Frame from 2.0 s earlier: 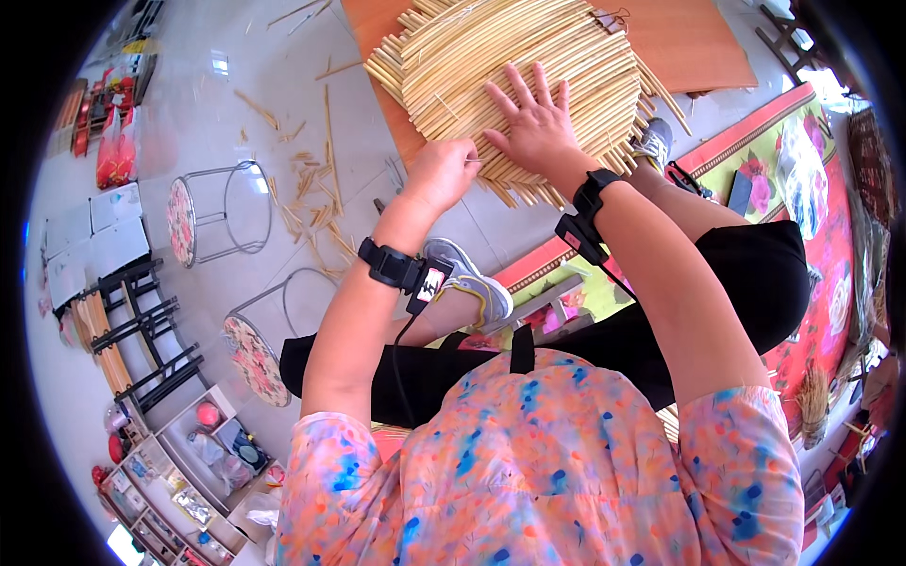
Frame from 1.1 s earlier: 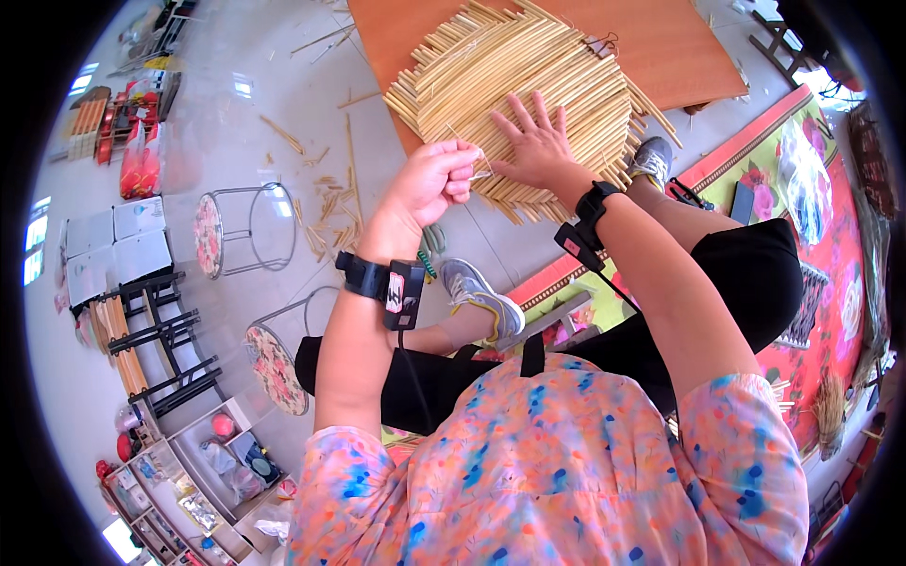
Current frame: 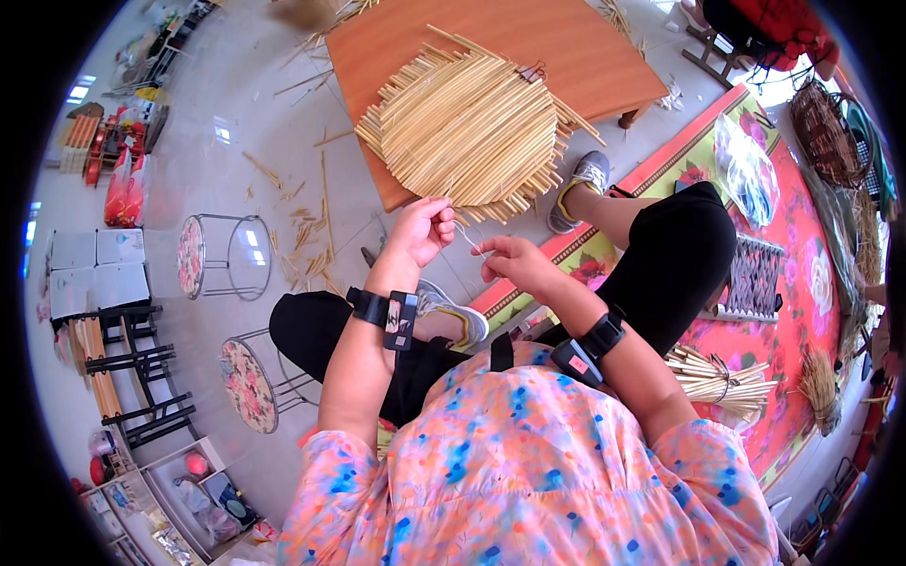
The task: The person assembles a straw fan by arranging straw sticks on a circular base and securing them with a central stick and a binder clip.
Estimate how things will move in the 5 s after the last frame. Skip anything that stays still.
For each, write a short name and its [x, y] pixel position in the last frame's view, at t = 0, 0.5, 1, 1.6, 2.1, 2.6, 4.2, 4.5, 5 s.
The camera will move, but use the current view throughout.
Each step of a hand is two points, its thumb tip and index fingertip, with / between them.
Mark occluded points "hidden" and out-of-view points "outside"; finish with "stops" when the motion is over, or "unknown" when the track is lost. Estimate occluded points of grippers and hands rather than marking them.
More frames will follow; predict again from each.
round straw-stick mat with binder clip: [466, 127] [466, 127] [466, 127] [466, 127] [475, 122] [476, 125] [485, 124] stops
needle with white thread: [460, 226] [475, 203] [503, 224] [435, 149] [444, 144] [405, 161] hidden hidden hidden
left hand: [445, 196]/[445, 202] [466, 215]/[470, 200] [493, 232]/[496, 227] [423, 116]/[427, 116] [432, 119]/[435, 121] [400, 136]/[401, 131] [464, 194]/[462, 194] [475, 203]/[472, 203] [469, 192]/[465, 190]
right hand: [487, 265]/[473, 255] [507, 245]/[502, 213] [512, 238]/[509, 205] [516, 193]/[525, 207] [500, 197]/[504, 200] [496, 202]/[508, 204] [485, 206]/[480, 214] [478, 206]/[471, 214] [478, 203]/[473, 211]

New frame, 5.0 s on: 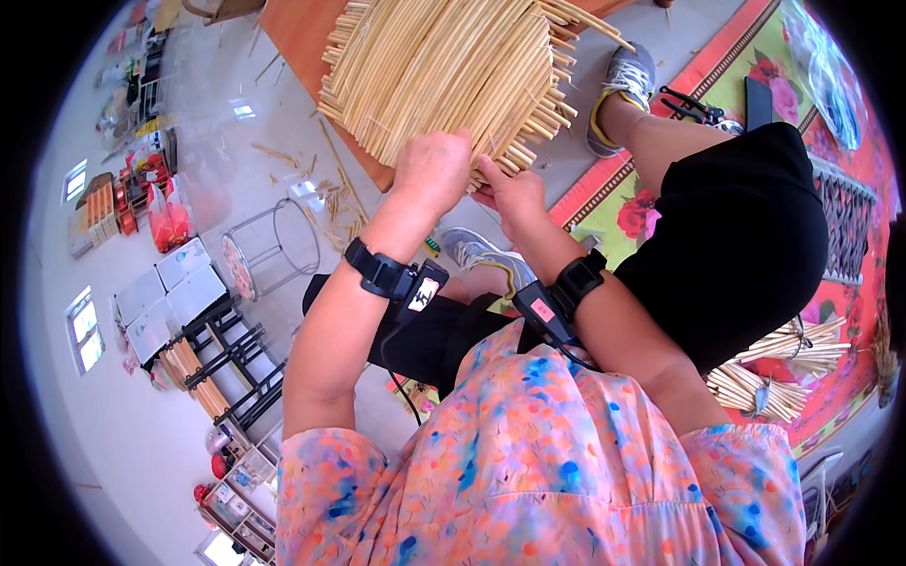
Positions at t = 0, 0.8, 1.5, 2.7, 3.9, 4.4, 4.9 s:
round straw-stick mat with binder clip: [444, 71] [441, 71] [443, 79] [442, 81] [439, 81] [439, 81] [419, 78]
left hand: [460, 152]/[455, 150] [464, 157]/[456, 156] [431, 161]/[426, 157] [445, 163]/[441, 158] [472, 169]/[466, 161] [487, 158]/[478, 144] [404, 195]/[396, 190]
right hand: [480, 156]/[481, 161] [467, 172]/[483, 175] [470, 165]/[484, 179] [475, 173]/[491, 171] [475, 176]/[489, 174] [496, 155]/[486, 166] [511, 137]/[503, 149]

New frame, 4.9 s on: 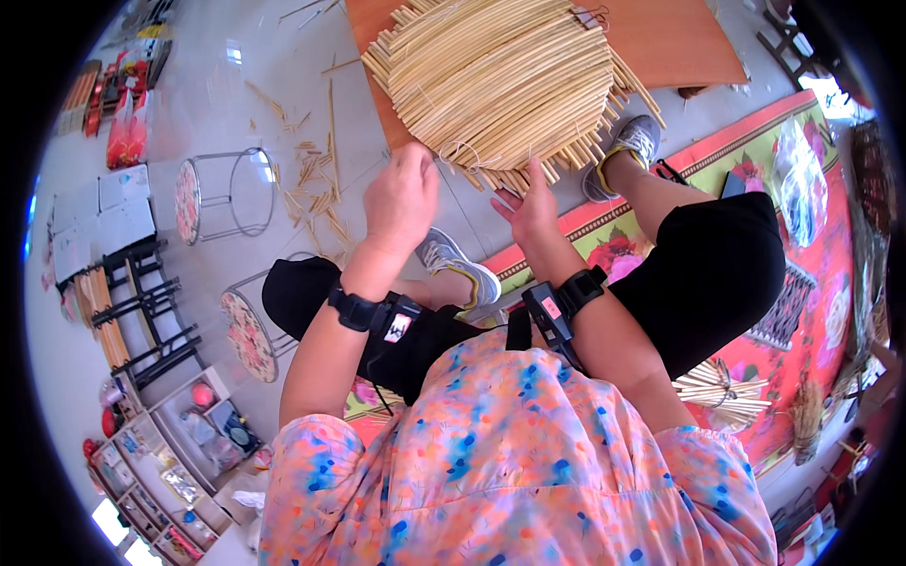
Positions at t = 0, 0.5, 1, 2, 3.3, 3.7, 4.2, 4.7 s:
round straw-stick mat with binder clip: [498, 74] [473, 79] [441, 69] [453, 75] [465, 78] [465, 78] [463, 85] [447, 83]
needle with white thread: [447, 154] [461, 141] hidden hidden [507, 191] [525, 210] hidden hidden
left hand: [433, 171]/[426, 164] [508, 173]/[510, 159] [518, 145]/[511, 123] [530, 161]/[530, 142] [496, 186]/[501, 184] [513, 189]/[518, 182] [516, 182]/[524, 182] [520, 176]/[523, 179]
right hand: [536, 156]/[516, 166] [545, 150]/[524, 160] [547, 128]/[522, 139] [552, 138]/[532, 147] [511, 194]/[505, 197] [533, 212]/[528, 216] [527, 238]/[547, 235] [467, 117]/[479, 70]

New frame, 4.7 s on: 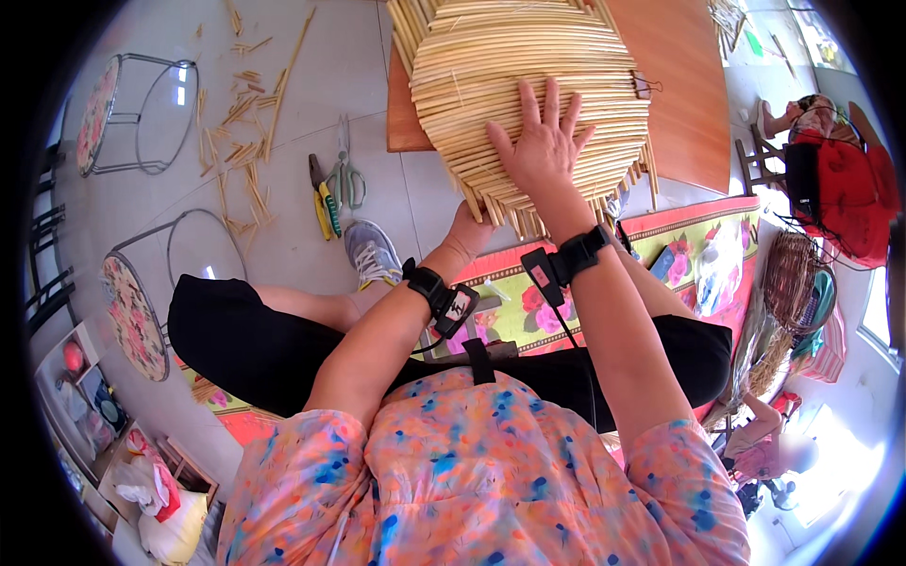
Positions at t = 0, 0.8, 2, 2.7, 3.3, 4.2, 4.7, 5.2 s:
round straw-stick mat with binder clip: [524, 96] [530, 105] [568, 102] [575, 121] [581, 117] [599, 116] [566, 106] [565, 100]
left hand: [503, 203]/[506, 208] [486, 195]/[491, 200] unknown
right hand: [489, 126]/[526, 83] [547, 170]/[588, 131] [585, 190]/[569, 191] [536, 212]/[516, 218] [581, 190]/[556, 186] [568, 192]/[547, 188] [569, 189]/[548, 183] [569, 200]/[551, 192]

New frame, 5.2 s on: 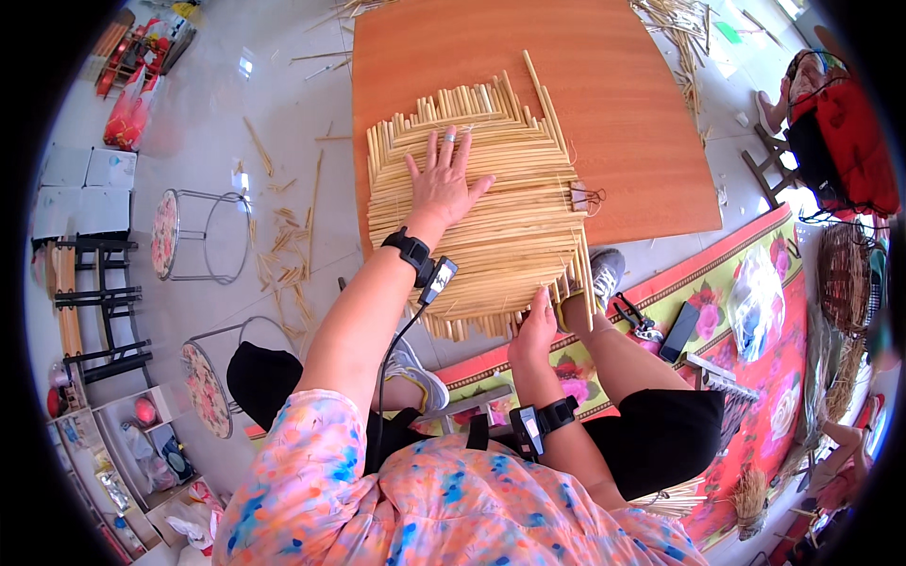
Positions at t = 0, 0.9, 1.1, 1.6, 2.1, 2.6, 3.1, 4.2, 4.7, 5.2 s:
left hand: [491, 177]/[465, 133] [492, 159]/[472, 115] [505, 185]/[494, 135] [502, 236]/[498, 189] unknown
right hand: [544, 289]/[532, 284] [551, 300]/[530, 296] [546, 303]/[526, 301] [517, 301]/[497, 295] [508, 299]/[496, 295] [511, 299]/[497, 297] [516, 302]/[504, 298] [563, 267]/[547, 256] [556, 271]/[544, 260] [550, 273]/[542, 260]

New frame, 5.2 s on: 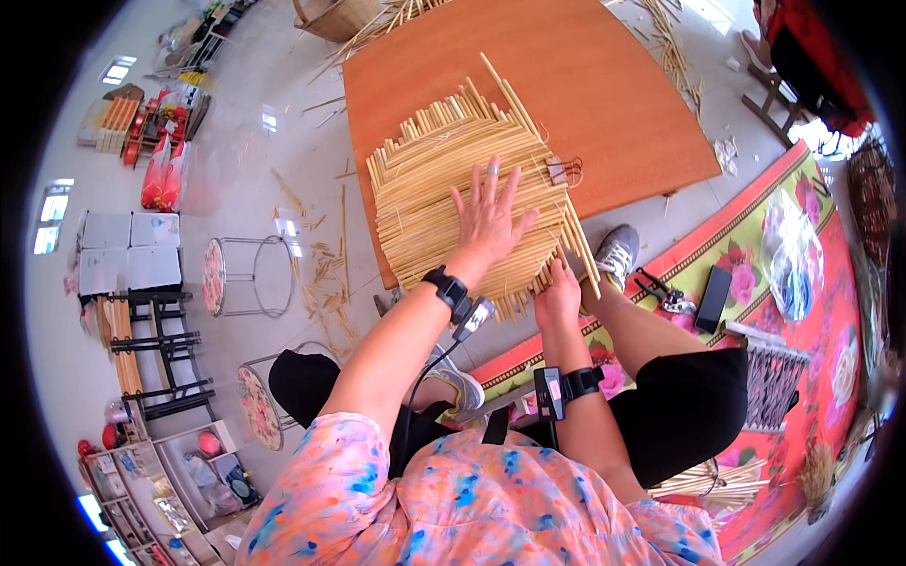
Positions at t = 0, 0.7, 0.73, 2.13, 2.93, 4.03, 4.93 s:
left hand: [535, 213]/[516, 168] [535, 200]/[513, 157] [535, 200]/[514, 158] [466, 211]/[450, 177] [419, 278]/[446, 277] [438, 279]/[445, 277] [545, 200]/[538, 155]
right hand: [557, 258]/[548, 248] [568, 270]/[561, 263] [568, 268]/[561, 261] [569, 250]/[568, 248] [445, 238]/[439, 206] [424, 246]/[419, 206] [576, 215]/[579, 237]

